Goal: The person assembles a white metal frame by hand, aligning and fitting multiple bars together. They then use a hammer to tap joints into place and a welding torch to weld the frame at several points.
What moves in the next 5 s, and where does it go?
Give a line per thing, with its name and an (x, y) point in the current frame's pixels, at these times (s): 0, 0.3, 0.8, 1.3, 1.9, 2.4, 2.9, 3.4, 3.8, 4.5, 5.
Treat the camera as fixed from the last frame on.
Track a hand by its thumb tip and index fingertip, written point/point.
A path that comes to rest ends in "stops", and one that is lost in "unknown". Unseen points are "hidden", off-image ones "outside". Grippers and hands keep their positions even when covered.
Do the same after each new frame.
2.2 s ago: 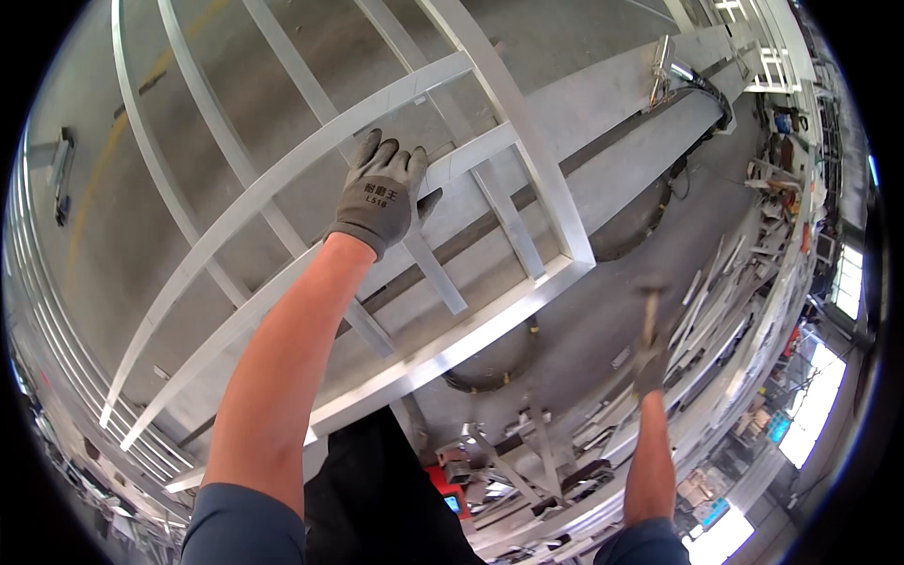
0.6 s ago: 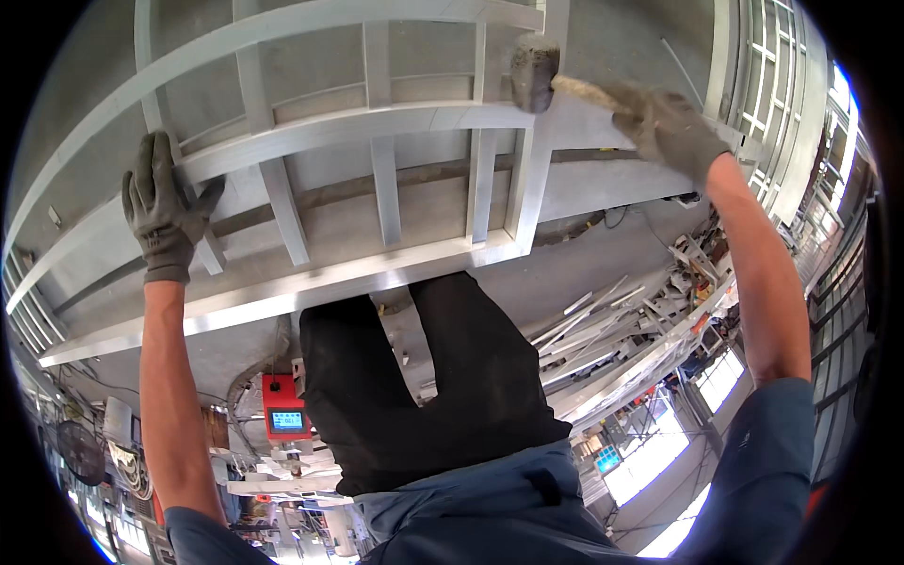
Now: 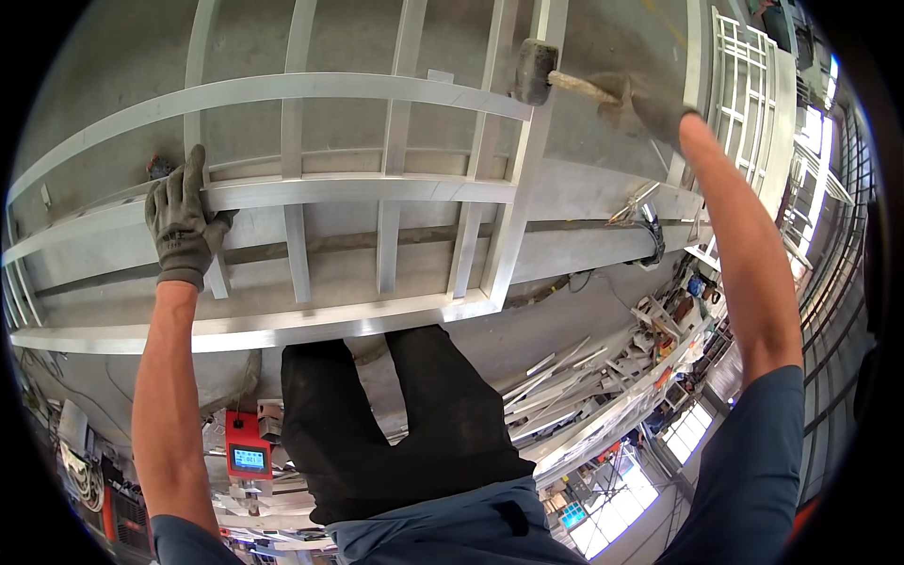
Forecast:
rubber mallet with wooden handle: (565, 82) (583, 88) (560, 130) (539, 189) (529, 219) (370, 243) (30, 233) hidden hidden hidden hidden
left hand: (215, 216)/(196, 145) (217, 218)/(199, 145) (211, 226)/(193, 153) (210, 230)/(191, 156) (265, 214)/(236, 146) (297, 211)/(271, 138) (52, 331)/(34, 322) unknown
right hand: (605, 107)/(588, 88) (621, 123)/(611, 92) (601, 159)/(601, 148) (587, 195)/(583, 183) (555, 251)/(552, 227) (385, 349)/(381, 291) (38, 299)/(52, 258) unknown

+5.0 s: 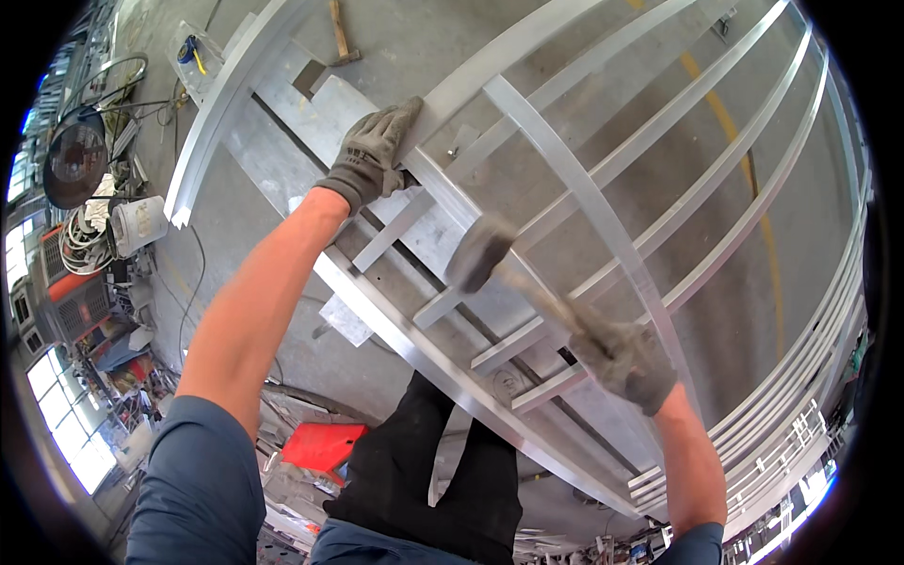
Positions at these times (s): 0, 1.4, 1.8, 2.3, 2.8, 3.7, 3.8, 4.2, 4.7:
rubber mallet with wooden handle: (511, 275) (452, 292) (506, 229) (547, 261) (504, 419) (485, 504) (486, 516) (415, 522) (407, 530)
left hand: (402, 169)/(413, 98) (405, 176)/(415, 102) (401, 179)/(415, 105) (405, 167)/(418, 98) (368, 118)/(377, 63) (332, 368)/(340, 328) (368, 415)/(374, 378) (456, 471)/(477, 438) (485, 449)/(499, 408)
right hand: (581, 343)/(577, 296) (517, 357)/(513, 319) (565, 301)/(559, 269) (553, 352)/(563, 319) (470, 477)/(489, 455) (461, 516)/(459, 512) (455, 527)/(458, 519) (407, 524)/(401, 518) (399, 535)/(393, 530)

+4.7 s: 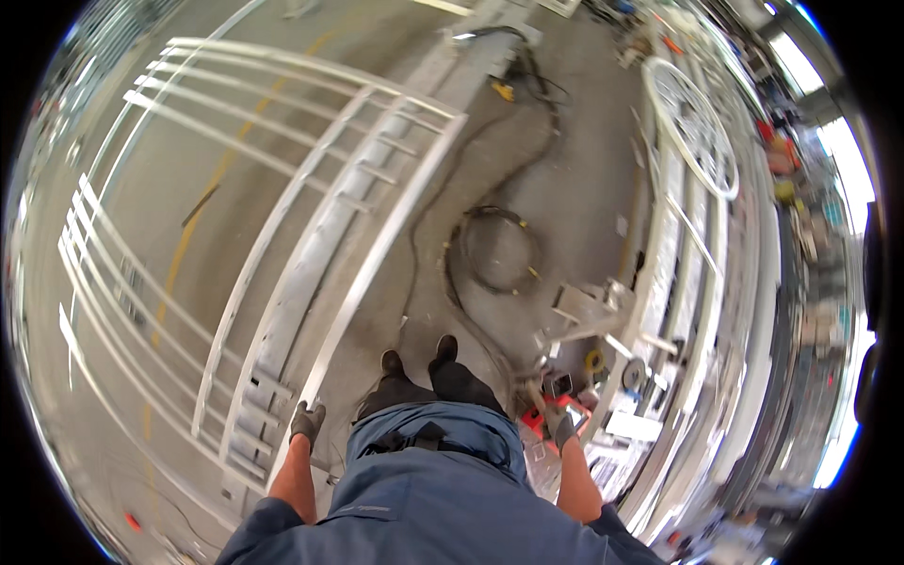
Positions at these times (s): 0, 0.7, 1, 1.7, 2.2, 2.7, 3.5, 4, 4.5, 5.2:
rubber mallet with wooden handle: (537, 398) (649, 302) (660, 305) (604, 261) (500, 97) (460, 112) (548, 160) (449, 68) (433, 73) (433, 73)
left hand: (322, 407)/(304, 402) (399, 382)/(378, 373) (423, 357)/(396, 351) (406, 252)/(393, 263) (446, 151)/(454, 168) (423, 150)/(430, 156) (439, 142)/(442, 155) (452, 145)/(454, 153) (464, 140)/(464, 140) (466, 133)/(467, 146)
right hand: (544, 406)/(541, 413) (647, 326)/(642, 326) (649, 322)/(647, 327) (597, 274)/(597, 275) (507, 110)/(505, 108) (477, 111)/(473, 111) (557, 169)/(552, 167) (470, 76)/(467, 74) (471, 40)/(461, 34) (467, 45)/(462, 41)

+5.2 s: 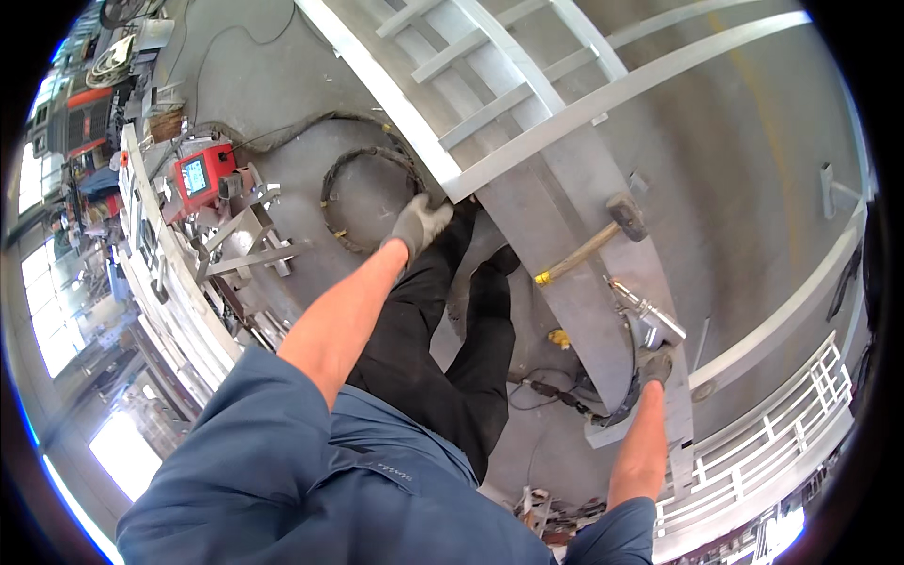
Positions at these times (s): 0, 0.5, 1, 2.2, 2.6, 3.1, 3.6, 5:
rubber mallet with wooden handle: (600, 239) (600, 239) (600, 239) (600, 239) (600, 239) (600, 239) (600, 239) (633, 265)
welding torch with black sleeved cable: (655, 321) (639, 387) (418, 121) hidden (663, 17) (515, 102) (501, 136) (536, 151)
left hand: (448, 210)/(438, 202) (547, 428)/(562, 392) (486, 375)/(497, 370) unknown
right hand: (641, 348)/(655, 348) (594, 395)/(611, 391) (467, 439)/(467, 410) unknown

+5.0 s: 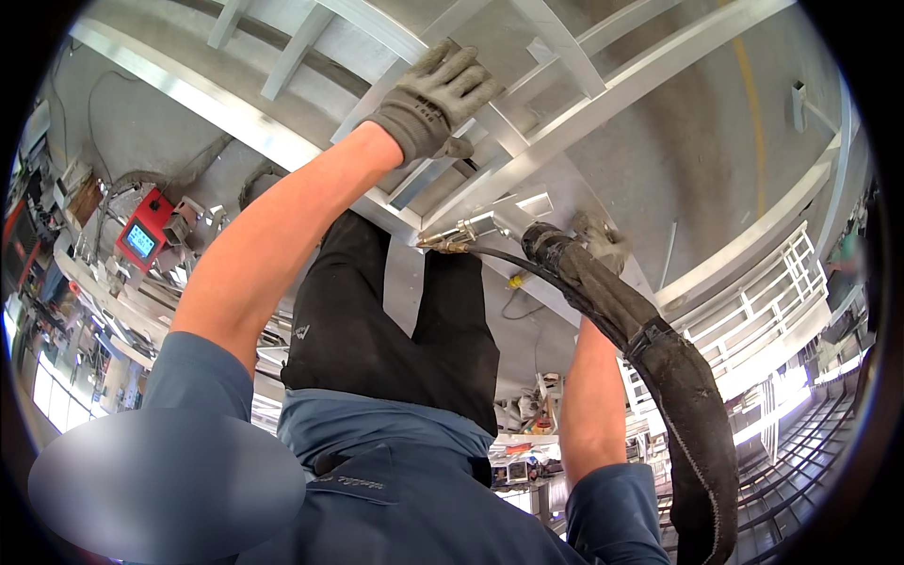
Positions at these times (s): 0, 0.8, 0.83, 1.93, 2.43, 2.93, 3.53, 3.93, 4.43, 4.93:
rubber mallet with wooden handle: (599, 247) (607, 121) (595, 126) (587, 139) (631, 147) (585, 228) stops
left hand: (461, 142)/(495, 81) (456, 133)/(492, 88) (456, 133)/(493, 89) (460, 136)/(493, 93) (459, 134)/(492, 93) (497, 150)/(506, 89) (492, 162)/(512, 74) (483, 132)/(519, 71) (482, 125)/(534, 86) (480, 125)/(514, 73)
right hand: (594, 223)/(608, 237) (623, 175)/(627, 150) (616, 175)/(619, 146) (605, 183)/(605, 170) (620, 198)/(620, 182) (567, 271)/(574, 264) (558, 217)/(566, 196) (509, 152)/(546, 153) (513, 156)/(542, 154) (565, 235)/(575, 219)

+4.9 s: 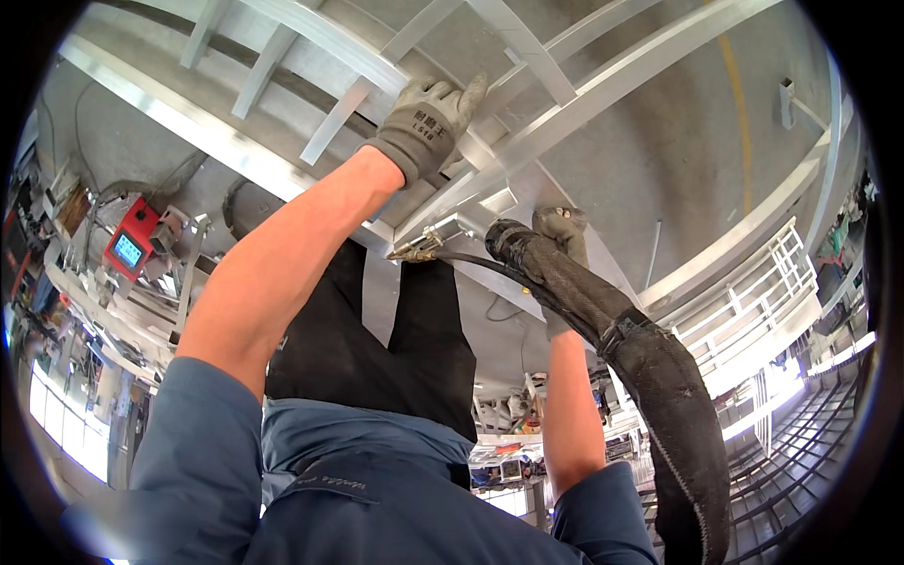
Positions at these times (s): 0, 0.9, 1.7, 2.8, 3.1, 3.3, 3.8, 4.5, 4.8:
welding torch with black sleeved cable: (466, 220) (468, 216) (658, 163) (620, 145) (626, 145) (657, 155) (613, 85) (548, 67) (546, 67)
right hand: (535, 240)/(546, 223) (467, 234)/(483, 198) (655, 175)/(670, 161) (606, 139)/(627, 125) (613, 152)/(632, 125) (654, 168)/(675, 140) (622, 125)/(640, 74) (554, 99)/(553, 54) (553, 96)/(548, 51)

